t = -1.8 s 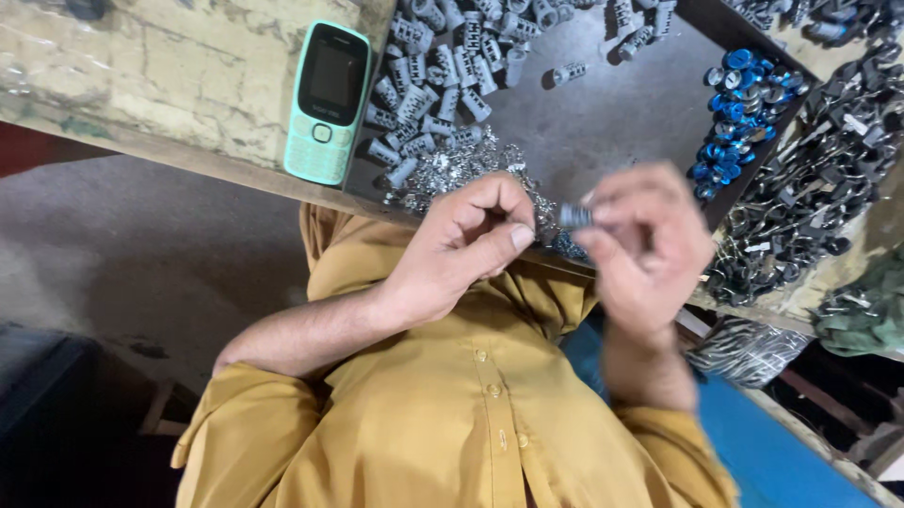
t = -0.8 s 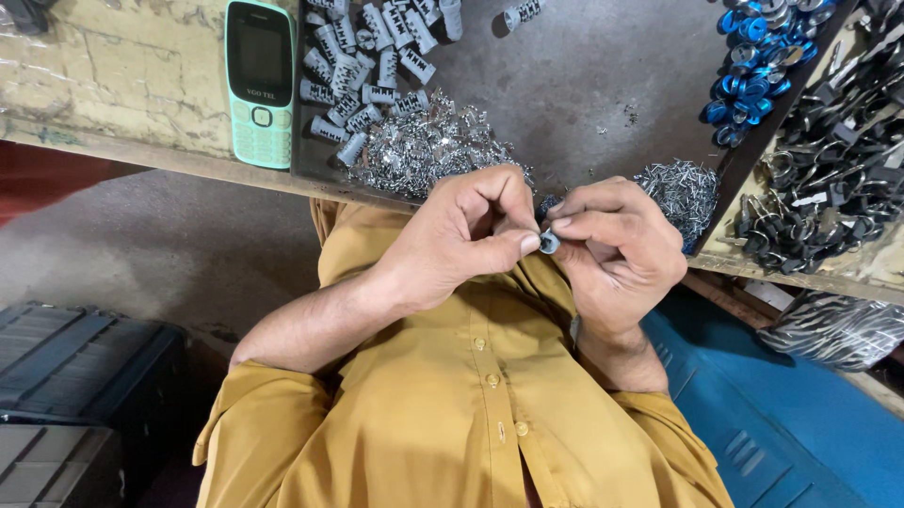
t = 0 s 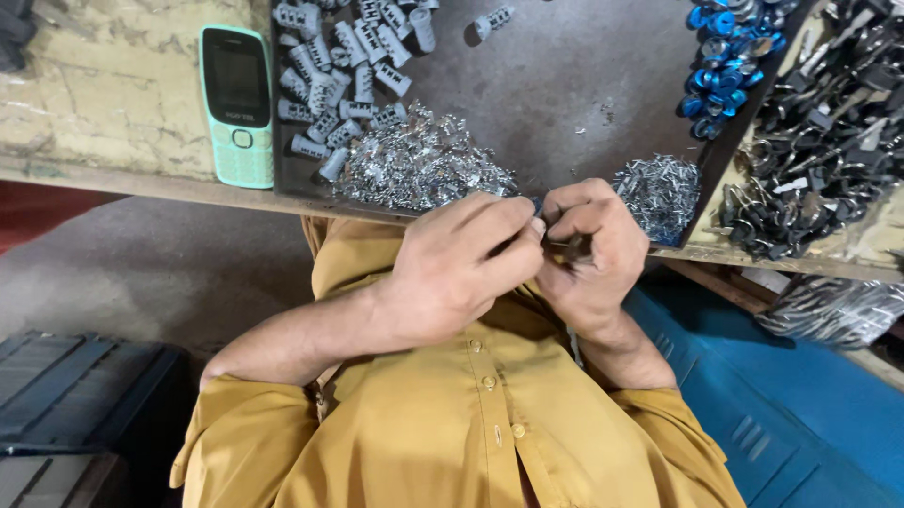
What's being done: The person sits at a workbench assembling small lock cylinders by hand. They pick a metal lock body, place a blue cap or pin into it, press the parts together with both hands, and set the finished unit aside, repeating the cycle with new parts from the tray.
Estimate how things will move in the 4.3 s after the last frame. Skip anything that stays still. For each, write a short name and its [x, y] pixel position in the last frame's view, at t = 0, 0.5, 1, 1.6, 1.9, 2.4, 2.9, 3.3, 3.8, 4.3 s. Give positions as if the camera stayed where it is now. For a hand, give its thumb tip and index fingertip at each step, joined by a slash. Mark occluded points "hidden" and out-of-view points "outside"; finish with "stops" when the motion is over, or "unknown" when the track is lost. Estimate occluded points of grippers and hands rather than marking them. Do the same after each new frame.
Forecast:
grey slotted lock cylinder: [541, 230] hidden hidden hidden hidden hidden hidden hidden hidden [518, 122]
blue lock cap: hidden hidden [531, 207] [526, 203] [523, 201] [518, 197] [521, 213] [504, 222] [500, 207] [532, 116]
pair of black-headed keys on a ring: hidden hidden hidden hidden hidden hidden [571, 229] [539, 239] [520, 210] [558, 118]
left hand: [518, 253]/[532, 237] [488, 207]/[487, 199] [509, 228]/[500, 211] [491, 206]/[488, 187] [520, 225]/[522, 202] [520, 202]/[521, 181] [525, 222]/[525, 197] [509, 231]/[515, 205] [496, 217]/[503, 185] [467, 196]/[441, 151]
right hand: [523, 217]/[557, 226] [699, 30]/outside [533, 221]/[535, 187] [497, 295]/[513, 227] [503, 245]/[520, 211] [807, 129]/[840, 106] [599, 232]/[609, 210] [552, 234]/[573, 225] [519, 235]/[546, 191] [575, 128]/[580, 125]

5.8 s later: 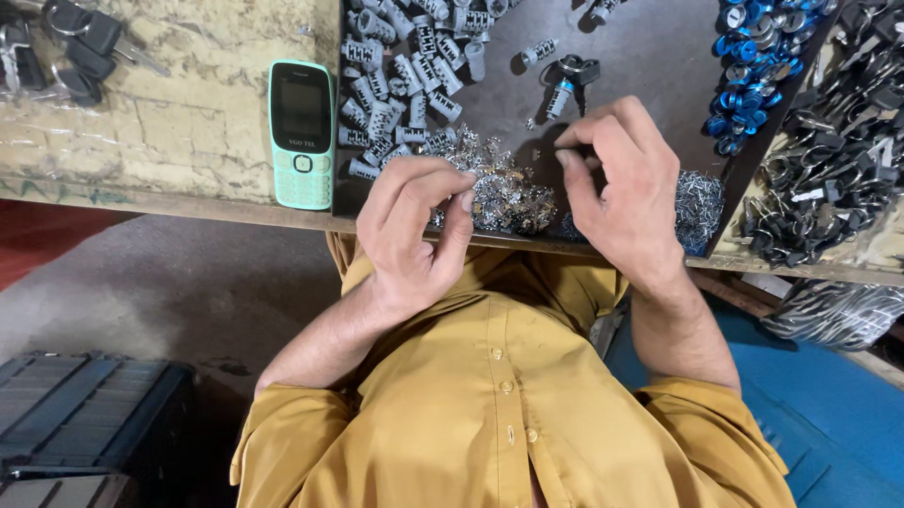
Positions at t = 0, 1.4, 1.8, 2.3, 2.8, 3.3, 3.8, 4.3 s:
left hand: [463, 192]/[461, 179] [554, 279]/[546, 273] [537, 257]/[525, 255] [535, 240]/[526, 236] stops
right hand: [567, 155]/[570, 140] [554, 268]/[572, 267] [622, 190]/[643, 172] [639, 184]/[645, 174] [631, 184]/[640, 174] [667, 191]/[675, 186] [683, 191]/[691, 187] [647, 203]/[655, 193]

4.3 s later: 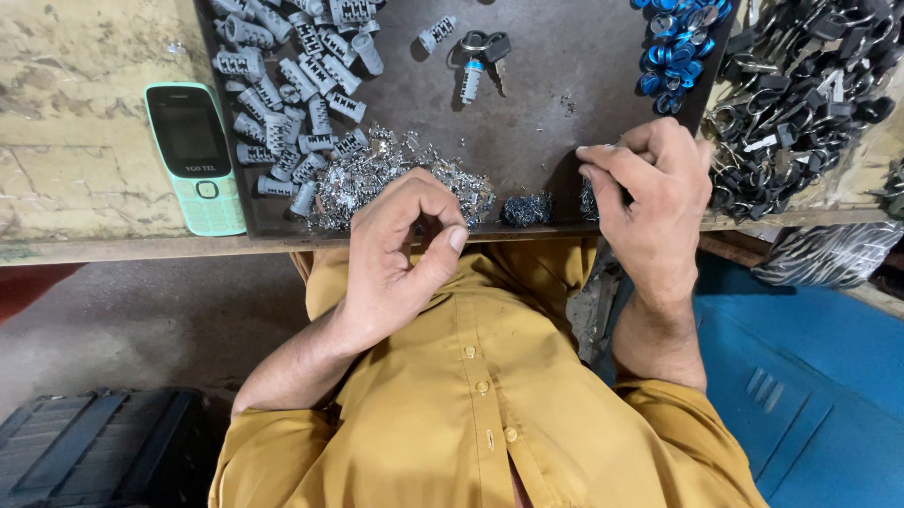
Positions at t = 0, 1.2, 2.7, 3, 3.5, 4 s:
left hand: [458, 232]/[447, 230] [518, 234]/[512, 236] [505, 246]/[504, 244] [520, 254]/[512, 256] [532, 233]/[531, 241] [532, 232]/[530, 238]
right hand: [587, 172]/[590, 160] [530, 234]/[544, 224] [665, 200]/[676, 199] [687, 180]/[688, 196] [546, 243]/[567, 239] [540, 240]/[561, 236]

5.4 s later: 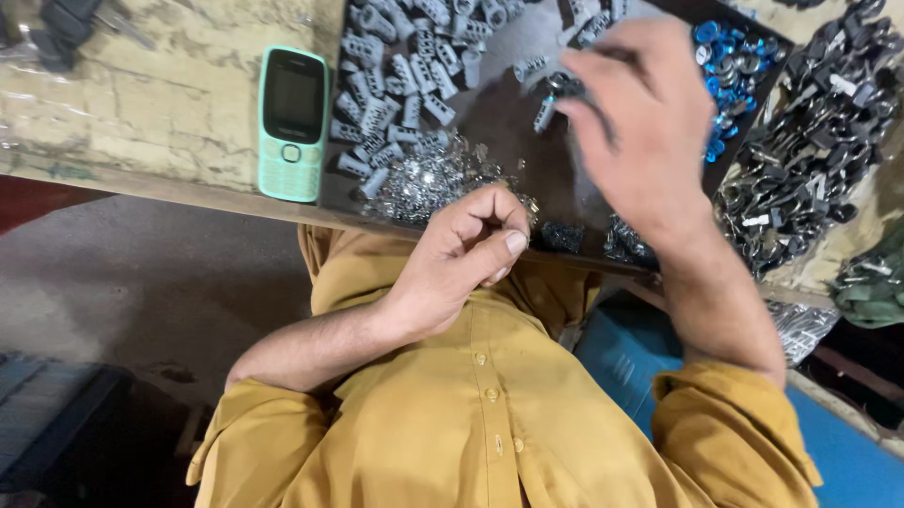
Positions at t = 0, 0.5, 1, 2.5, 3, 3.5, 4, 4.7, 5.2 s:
grey slotted lock cylinder: [544, 116] [544, 116] [544, 116] [544, 116] [544, 116] [544, 116] [531, 96] [539, 202] [544, 271]
blue lock cap: [551, 100] [551, 100] [551, 100] [551, 100] [551, 100] [551, 100] [543, 86] [539, 205] [537, 283]
pair of black-headed keys on a ring: [565, 85] [565, 85] [565, 85] [565, 85] [565, 85] [565, 85] [561, 77] [529, 266] [561, 245]
grey slotted lock cylinder: [531, 66] [542, 220] [543, 260] hidden hidden hidden hidden hidden [526, 232]
blue lock cap: hidden hidden hidden hidden [555, 244] [529, 228] [501, 211] [509, 241] [550, 235]
left hand: [523, 241]/[514, 244] [513, 231]/[509, 232] [533, 256]/[522, 253] [514, 234]/[525, 220] [538, 262]/[540, 253] [550, 269]/[561, 235] [506, 220]/[500, 198] [508, 245]/[518, 223] [515, 282]/[501, 207]
right hand: [570, 113]/[576, 81] [537, 220]/[544, 193] [542, 249]/[559, 237] [723, 114]/[730, 97] [557, 256]/[565, 230] [519, 275]/[552, 246] [567, 96]/[583, 68] [540, 263]/[543, 251] [559, 250]/[558, 207]

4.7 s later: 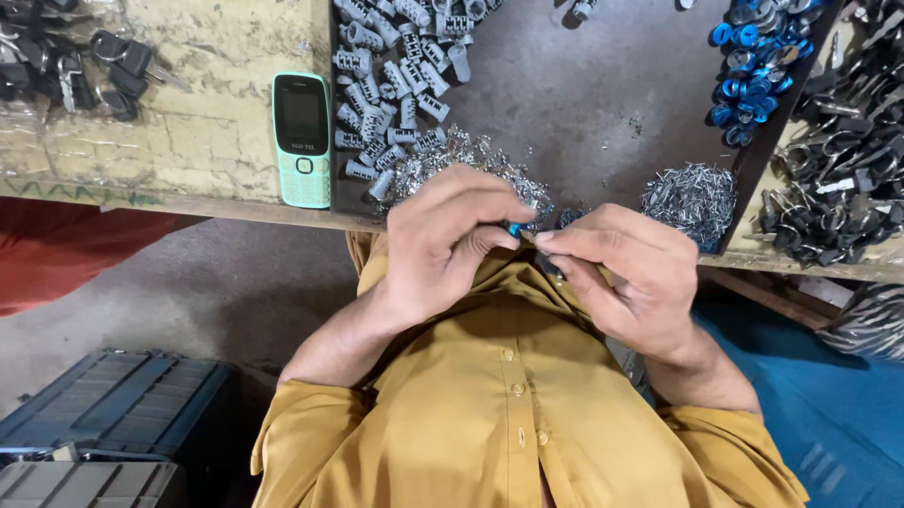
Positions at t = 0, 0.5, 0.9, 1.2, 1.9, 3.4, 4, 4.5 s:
grey slotted lock cylinder: [554, 186] [566, 259] hidden hidden hidden hidden hidden hidden
blue lock cap: [554, 190] [559, 272] hidden hidden hidden hidden hidden hidden
pair of black-headed keys on a ring: [547, 254] [584, 230] hidden hidden hidden hidden hidden hidden
blue lock cap: [514, 229] [567, 219] hidden hidden hidden hidden hidden hidden
left hand: [516, 233]/[521, 209] [525, 271]/[502, 194] [472, 189]/[460, 175] [459, 194]/[452, 185] [511, 266]/[505, 262] [567, 237]/[562, 235] [572, 243]/[566, 243] [567, 247]/[562, 246]
right hand: [558, 250]/[556, 237] [580, 235]/[571, 189] [518, 199]/[501, 160] [511, 185]/[503, 172] [518, 268]/[527, 260] [583, 242]/[596, 234] [593, 241]/[600, 231] [650, 220]/[669, 187]

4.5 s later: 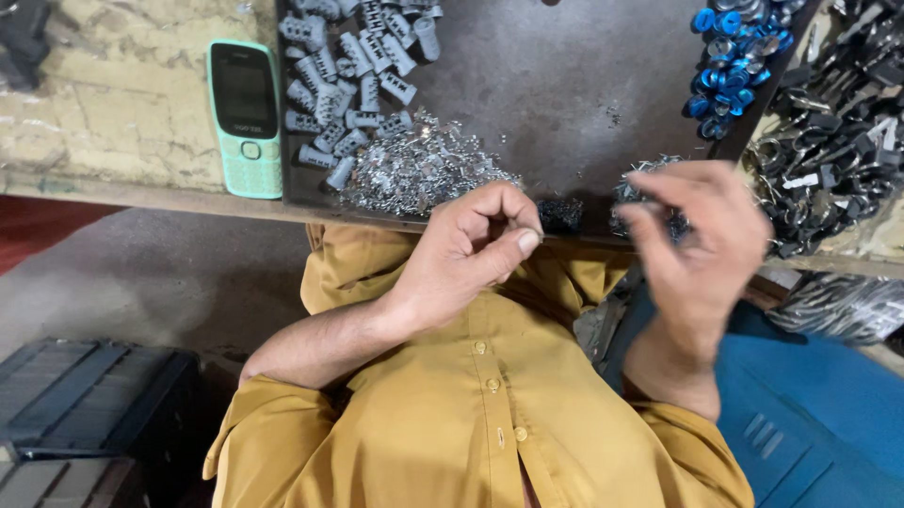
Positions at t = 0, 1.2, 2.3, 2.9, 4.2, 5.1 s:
left hand: [532, 239]/[528, 238] [561, 255]/[554, 255] [563, 243]/[556, 245] [561, 247]/[549, 243] [446, 189]/[437, 191] [459, 213]/[455, 213]
right hand: [616, 212]/[636, 179] [725, 200]/[729, 214] [568, 254]/[590, 252] [557, 246]/[582, 250] outside [511, 202]/[526, 186]

